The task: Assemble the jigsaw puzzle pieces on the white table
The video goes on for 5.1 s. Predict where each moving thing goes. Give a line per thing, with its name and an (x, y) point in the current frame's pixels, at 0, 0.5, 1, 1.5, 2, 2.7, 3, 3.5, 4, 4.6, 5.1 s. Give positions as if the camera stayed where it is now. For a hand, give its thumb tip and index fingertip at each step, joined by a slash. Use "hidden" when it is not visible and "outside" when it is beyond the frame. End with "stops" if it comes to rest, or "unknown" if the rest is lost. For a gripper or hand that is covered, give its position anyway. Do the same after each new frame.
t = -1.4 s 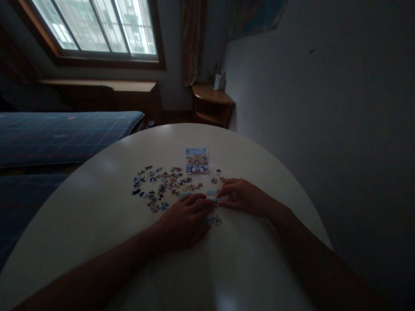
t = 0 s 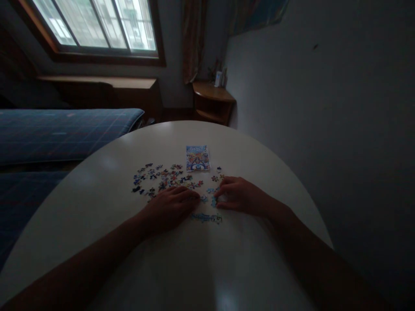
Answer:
light blue puzzle piece: (211, 191) (211, 191) (211, 191) (211, 191) (211, 191) (210, 193) (208, 192) (205, 192) (211, 199) stops
left hand: (193, 207)/(200, 202) (191, 206)/(197, 202) (183, 200)/(190, 199) (166, 189)/(169, 191) (164, 199)/(168, 195) (190, 211)/(197, 205) (197, 210)/(202, 204) (199, 194)/(202, 192) (204, 197)/(207, 197) (205, 196)/(207, 196) (206, 206)/(209, 205)
right hand: (217, 207)/(215, 199) (218, 207)/(215, 199) (219, 201)/(212, 192) (228, 185)/(222, 182) (227, 189)/(223, 187) (211, 192)/(209, 190) (210, 194)/(209, 192) (207, 191)/(208, 191) (219, 205)/(214, 196) (217, 206)/(214, 201) (217, 205)/(214, 201)

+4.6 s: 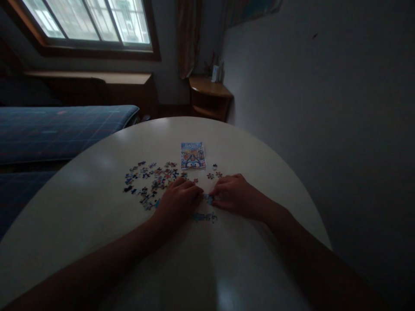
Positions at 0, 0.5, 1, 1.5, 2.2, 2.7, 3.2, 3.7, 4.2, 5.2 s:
light blue puzzle piece: (218, 186) (218, 186) (218, 186) (218, 186) (219, 187) (219, 189) (219, 188) (205, 195) (204, 197) (206, 199)
left hand: (200, 194)/(203, 194) (202, 205)/(205, 203) (191, 196)/(194, 195) (195, 201)/(201, 200) (195, 204)/(204, 202) (194, 202)/(202, 199) (195, 203)/(203, 200) (199, 197)/(200, 195) (197, 199)/(199, 201) (200, 203)/(202, 200)
right hand: (213, 204)/(210, 199) (213, 204)/(210, 199) (213, 202)/(209, 201) (225, 185)/(224, 184) (221, 191)/(218, 185) (220, 193)/(221, 187) (221, 188)/(221, 186) (208, 195)/(210, 196) (211, 205)/(212, 199) (207, 205)/(208, 197)

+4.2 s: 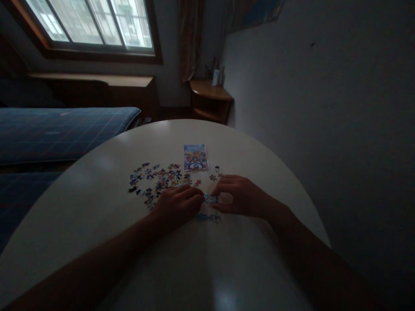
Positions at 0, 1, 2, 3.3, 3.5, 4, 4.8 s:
left hand: (200, 200)/(202, 202) (203, 204)/(206, 200) (202, 205)/(203, 203) (164, 188)/(164, 184) (154, 200)/(156, 197) (158, 205)/(164, 202) (138, 175)/(139, 173)
right hand: (214, 206)/(214, 200) (210, 205)/(211, 198) (220, 204)/(222, 196) (219, 186)/(213, 174) (217, 198)/(210, 186) (216, 202)/(209, 196) (210, 204)/(197, 196)

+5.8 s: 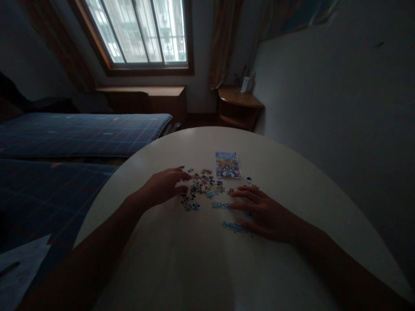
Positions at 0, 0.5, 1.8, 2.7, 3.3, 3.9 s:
left hand: (186, 187)/(189, 181) (186, 187)/(188, 188) (165, 188)/(166, 183) (172, 192)/(172, 192) (174, 174)/(181, 167) (201, 194)/(207, 178)
right hand: (242, 224)/(229, 208) (242, 225)/(230, 207) (243, 224)/(230, 205) (242, 223)/(230, 205) (246, 209)/(236, 193) (251, 199)/(242, 184)

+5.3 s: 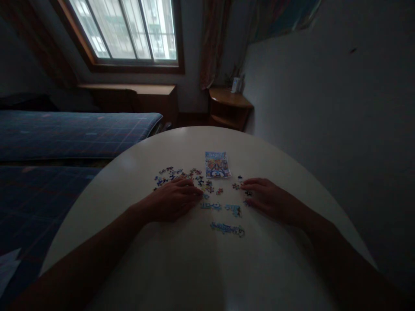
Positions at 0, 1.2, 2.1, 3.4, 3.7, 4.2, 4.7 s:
light blue puzzle piece: (248, 193) (248, 193) (248, 193) (248, 193) (250, 204) (252, 206) (243, 206)
left hand: (193, 204)/(204, 201) (196, 188)/(200, 188) (198, 189)/(198, 188) (182, 208)/(181, 208) (202, 210)/(204, 205) (224, 236)/(232, 213) (222, 217)/(229, 206)
right hand: (248, 200)/(241, 190) (246, 200)/(238, 191) (245, 200)/(238, 192) (251, 205)/(244, 197) (249, 206)/(243, 201) (252, 210)/(247, 204) (242, 208)/(240, 207)

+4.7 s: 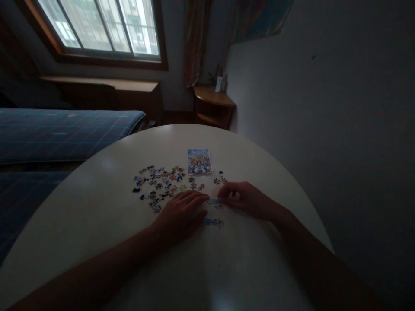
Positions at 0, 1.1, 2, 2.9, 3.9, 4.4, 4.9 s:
light blue puzzle piece: (219, 199) (211, 203) (209, 204) (207, 201) stops
blue patterned puzzle corner section: (217, 205) (215, 204) (213, 206) (212, 207) (214, 212) (215, 214) hidden
left hand: (202, 212)/(209, 200) (205, 206)/(205, 203) (208, 210)/(208, 210) (210, 217)/(210, 217) (196, 206)/(201, 205) (198, 204)/(202, 202) (199, 203)/(202, 202)
right hand: (221, 201)/(220, 201) (215, 210)/(211, 201) (220, 211)/(210, 204) (217, 211)/(209, 204) (218, 213)/(210, 207) (218, 211)/(214, 211) (211, 205)/(210, 203)

